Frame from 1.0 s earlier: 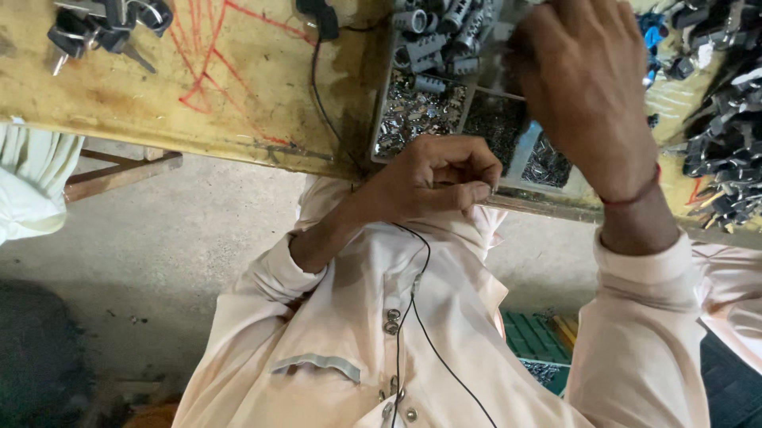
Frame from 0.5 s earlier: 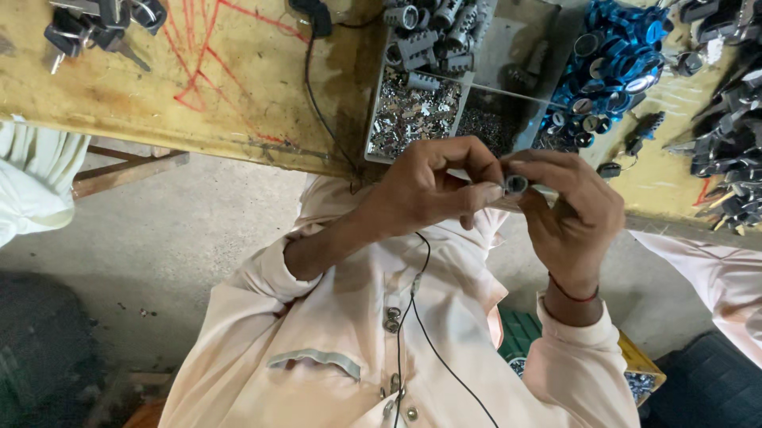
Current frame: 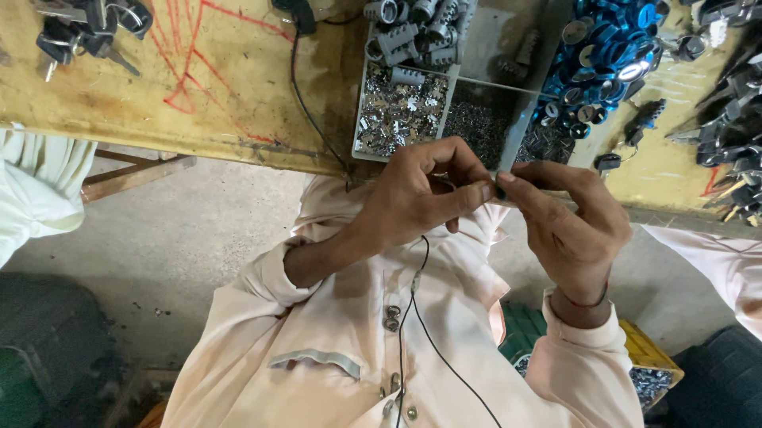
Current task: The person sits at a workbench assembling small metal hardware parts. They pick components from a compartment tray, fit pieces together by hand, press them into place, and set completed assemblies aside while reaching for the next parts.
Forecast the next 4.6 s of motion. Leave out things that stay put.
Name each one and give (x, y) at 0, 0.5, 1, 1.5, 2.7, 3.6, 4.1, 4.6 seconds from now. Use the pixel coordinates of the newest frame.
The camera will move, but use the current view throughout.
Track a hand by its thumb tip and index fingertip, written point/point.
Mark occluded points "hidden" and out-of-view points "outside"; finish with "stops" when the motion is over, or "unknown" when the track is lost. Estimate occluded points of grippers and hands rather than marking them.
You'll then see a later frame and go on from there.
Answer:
grey metal lock cylinder: (501, 190) (498, 192) (491, 202) (495, 214) hidden hidden (484, 178) (492, 186)
blue round lock cap: hidden hidden hidden hidden hidden (632, 87) (501, 181) (510, 189)
left hand: (487, 192)/(480, 185) (484, 191)/(478, 186) (484, 202)/(470, 196) (481, 209)/(470, 208) (464, 188)/(464, 183) (467, 187)/(470, 174) (465, 203)/(474, 191) (467, 205)/(474, 197)
right hand: (509, 186)/(506, 177) (502, 187)/(510, 178) (503, 197)/(508, 188) (496, 208)/(507, 197) (616, 129)/(619, 107) (624, 93)/(631, 82) (507, 193)/(507, 165) (517, 193)/(519, 180)

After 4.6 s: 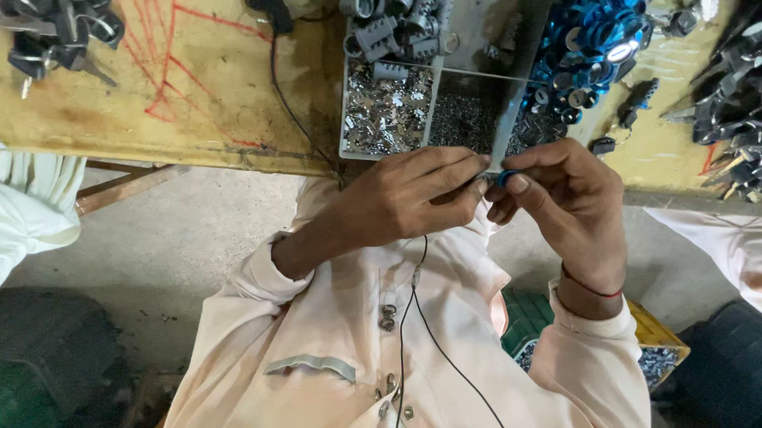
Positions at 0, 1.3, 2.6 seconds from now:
blue round lock cap: (506, 180) (439, 146) (505, 185)
left hand: (464, 198)/(470, 191) (433, 148)/(436, 124) (487, 195)/(511, 171)
right hand: (514, 183)/(515, 170) (559, 62)/(567, 43) (597, 146)/(628, 138)

